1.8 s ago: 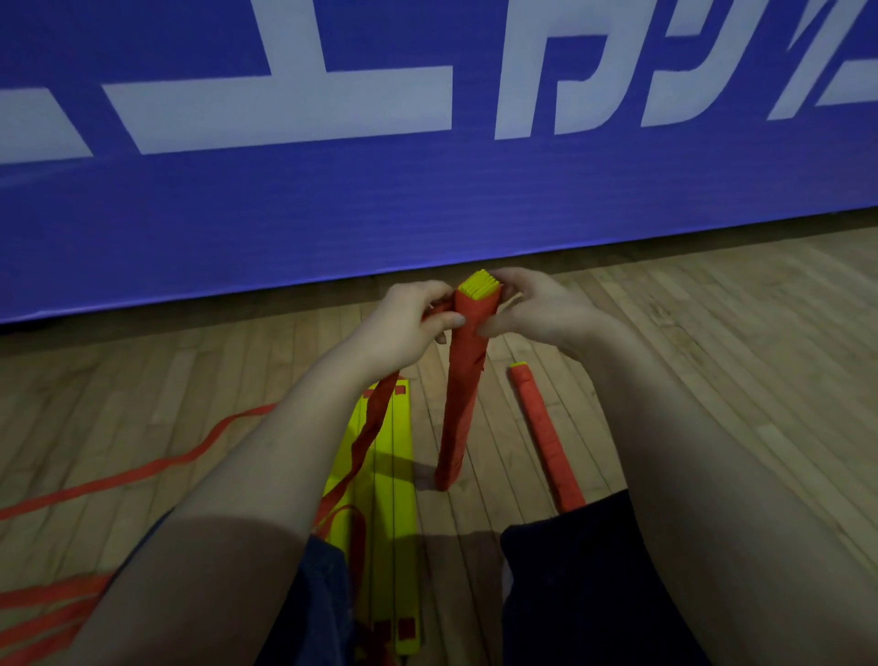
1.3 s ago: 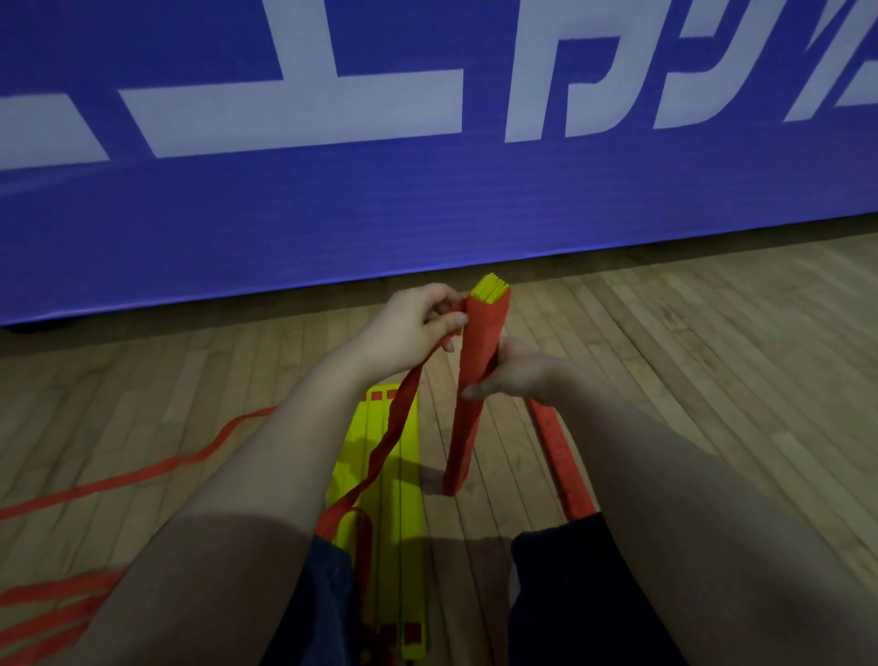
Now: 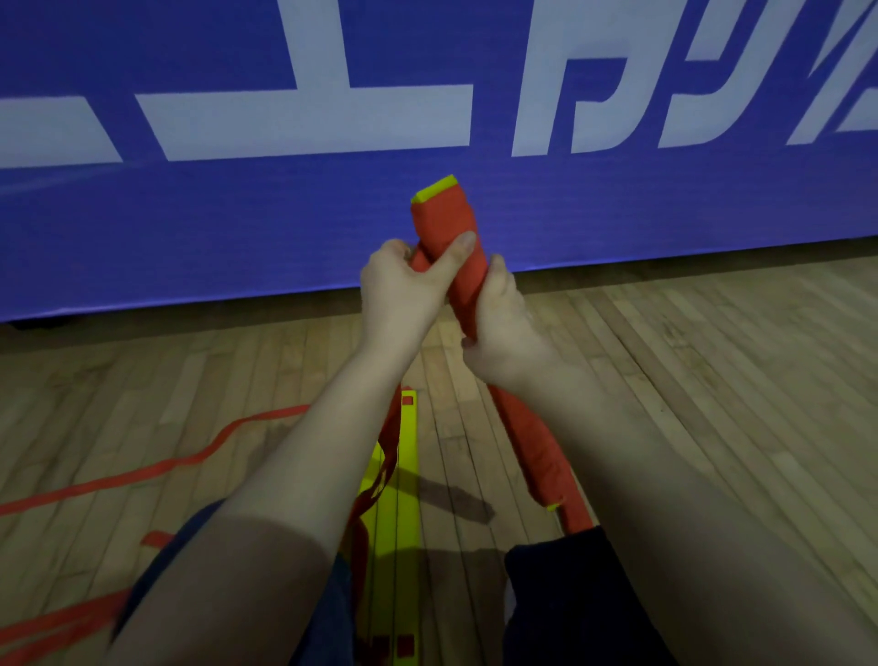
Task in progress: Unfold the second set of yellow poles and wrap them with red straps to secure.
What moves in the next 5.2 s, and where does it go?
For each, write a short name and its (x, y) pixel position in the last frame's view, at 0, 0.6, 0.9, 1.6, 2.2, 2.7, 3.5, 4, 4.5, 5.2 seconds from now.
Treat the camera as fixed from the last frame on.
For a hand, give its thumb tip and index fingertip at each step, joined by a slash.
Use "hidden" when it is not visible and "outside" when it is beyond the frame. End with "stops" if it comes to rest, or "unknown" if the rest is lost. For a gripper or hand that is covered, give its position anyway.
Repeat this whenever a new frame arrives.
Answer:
yellow pole bundle wrapped in red strap: (488, 343) (500, 330) (480, 336) (476, 320) (493, 326) (504, 325) (496, 335) (459, 324) (504, 302) (509, 304)
left hand: (470, 230)/(430, 270) (484, 223)/(456, 256) (460, 219)/(436, 245) (398, 203)/(379, 243) (424, 239)/(414, 250) (444, 259)/(443, 256) (436, 272)/(448, 282) (422, 203)/(403, 246) (434, 243)/(426, 258) (421, 247)/(422, 272)
right hand: (462, 342)/(491, 256) (480, 309)/(482, 265) (441, 330)/(458, 254) (447, 346)/(439, 326) (445, 336)/(464, 318) (445, 305)/(480, 291) (455, 338)/(494, 296) (429, 361)/(438, 328) (471, 337)/(478, 327) (477, 333)/(493, 323)

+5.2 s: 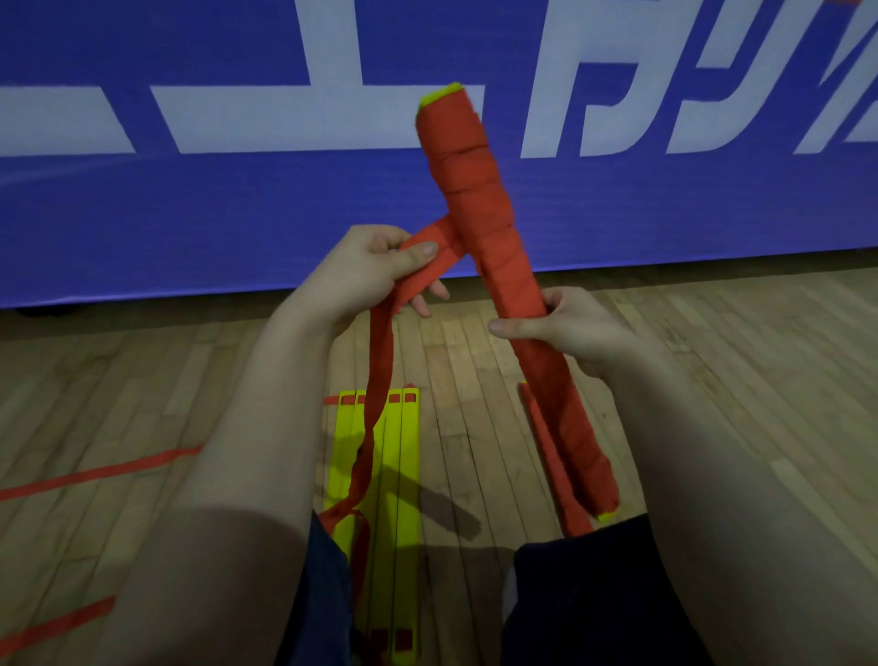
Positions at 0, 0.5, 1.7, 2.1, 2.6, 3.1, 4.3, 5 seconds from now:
yellow pole bundle wrapped in red strap: (519, 302) (504, 299) (501, 296) (557, 287) (536, 279) (523, 297) (514, 291) (474, 274)
left hand: (434, 244)/(434, 269) (445, 257)/(443, 279) (462, 233)/(455, 253) (457, 275)/(459, 287) (444, 268)/(449, 289) (455, 274)/(456, 286) (463, 280)/(469, 308) (480, 225)/(473, 259)
right hand: (486, 331)/(502, 321) (469, 316)/(485, 302) (490, 352)/(474, 347) (527, 317)/(528, 312) (538, 334)/(507, 324) (484, 328)/(496, 292) (469, 301)/(488, 293) (453, 332)/(463, 316)

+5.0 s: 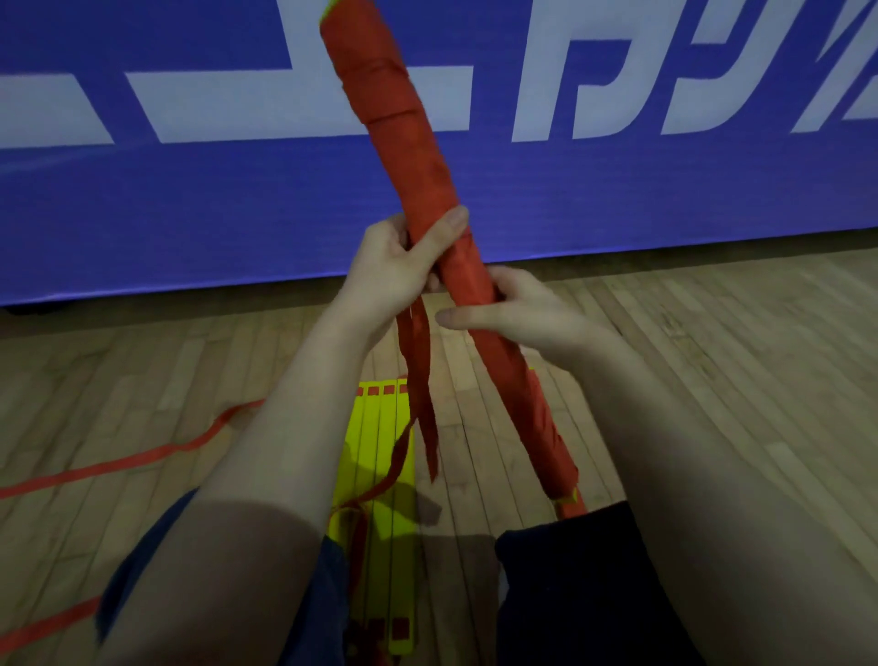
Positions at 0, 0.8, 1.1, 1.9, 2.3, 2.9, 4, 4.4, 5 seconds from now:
yellow pole bundle wrapped in red strap: (458, 261) (537, 253) (523, 236) (511, 267) (490, 245) (461, 236) (502, 243) (532, 226) (478, 266)
left hand: (462, 209)/(456, 245) (445, 259)/(444, 270) (435, 250)/(439, 272) (473, 251)/(468, 285) (471, 221)/(474, 287) (441, 218)/(457, 258) (450, 248)/(440, 253) (429, 240)/(435, 258) (429, 264)/(441, 279)
right hand: (438, 321)/(450, 304) (505, 287)/(512, 287) (512, 305)/(493, 296) (468, 303)/(491, 284) (452, 282)/(487, 272) (471, 285)/(474, 240) (492, 306)/(491, 322) (521, 281)/(513, 293) (461, 320)/(481, 291)

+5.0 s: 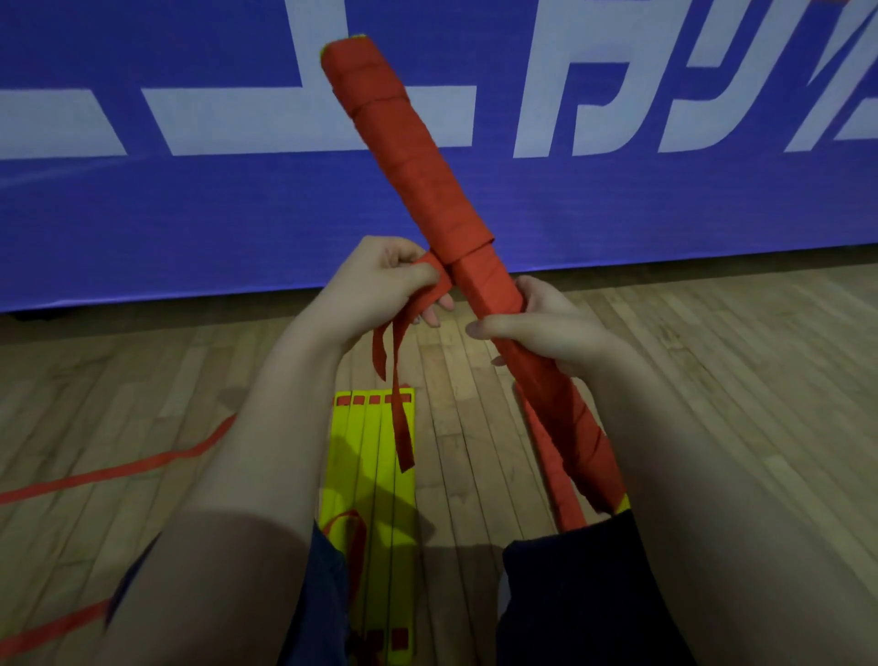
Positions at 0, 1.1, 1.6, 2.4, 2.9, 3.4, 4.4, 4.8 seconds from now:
yellow pole bundle wrapped in red strap: (481, 279) (463, 266) (477, 249) (470, 267) (463, 280) (473, 243) (471, 250) (457, 241)
left hand: (435, 277)/(446, 291) (453, 234)/(462, 271) (453, 264)/(449, 274) (461, 286)/(470, 310) (448, 229)/(442, 276) (457, 232)/(456, 271) (445, 260)/(457, 267) (470, 238)/(462, 251)
right hand: (465, 331)/(484, 303) (479, 331)/(451, 318) (479, 323)/(482, 295) (492, 308)/(502, 293) (445, 328)/(458, 292) (481, 334)/(482, 324) (480, 274)/(473, 294) (454, 302)/(490, 278)

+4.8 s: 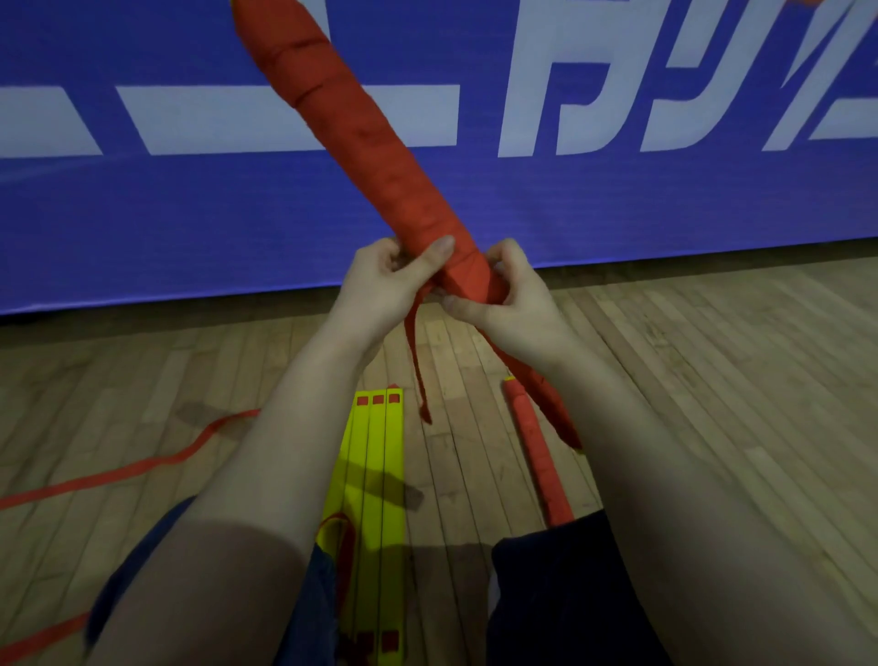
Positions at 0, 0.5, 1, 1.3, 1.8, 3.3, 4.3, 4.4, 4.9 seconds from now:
yellow pole bundle wrapped in red strap: (439, 240) (455, 260) (458, 250) (428, 251) (441, 269) (465, 268) (440, 247) (442, 245) (436, 249)
left hand: (451, 238)/(445, 251) (455, 262)/(451, 278) (454, 275)/(459, 303) (453, 230)/(435, 284) (437, 248)/(422, 273) (430, 274)/(440, 290) (421, 236)/(421, 257) (419, 265)/(433, 263) (417, 262)/(427, 262)
right hand: (437, 302)/(473, 277) (449, 293)/(442, 272) (453, 284)/(457, 256) (438, 296)/(443, 251) (432, 323)/(427, 337) (439, 303)/(481, 283) (454, 260)/(440, 233) (466, 260)/(454, 241) (439, 277)/(442, 274)

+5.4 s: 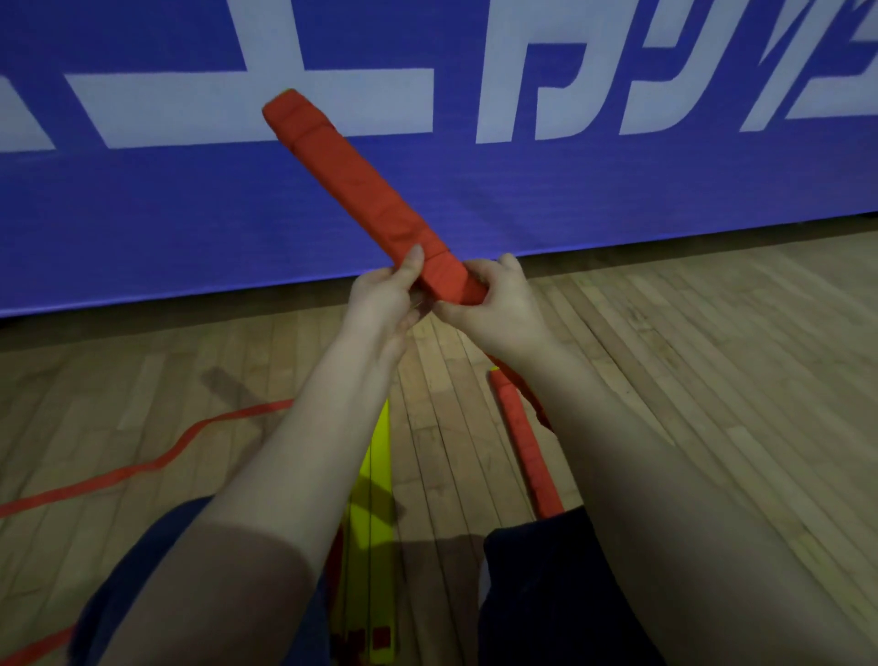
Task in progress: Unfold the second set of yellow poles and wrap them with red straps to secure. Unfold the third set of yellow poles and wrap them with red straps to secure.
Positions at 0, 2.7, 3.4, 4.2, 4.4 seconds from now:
yellow pole bundle wrapped in red strap: (434, 264) (563, 455) (553, 452) (540, 449) (540, 449)
left hand: (421, 252)/(430, 266) (523, 439)/(531, 437) (343, 392)/(346, 397) unknown
right hand: (431, 305)/(446, 286) (545, 440)/(554, 443) (380, 360)/(385, 367) unknown

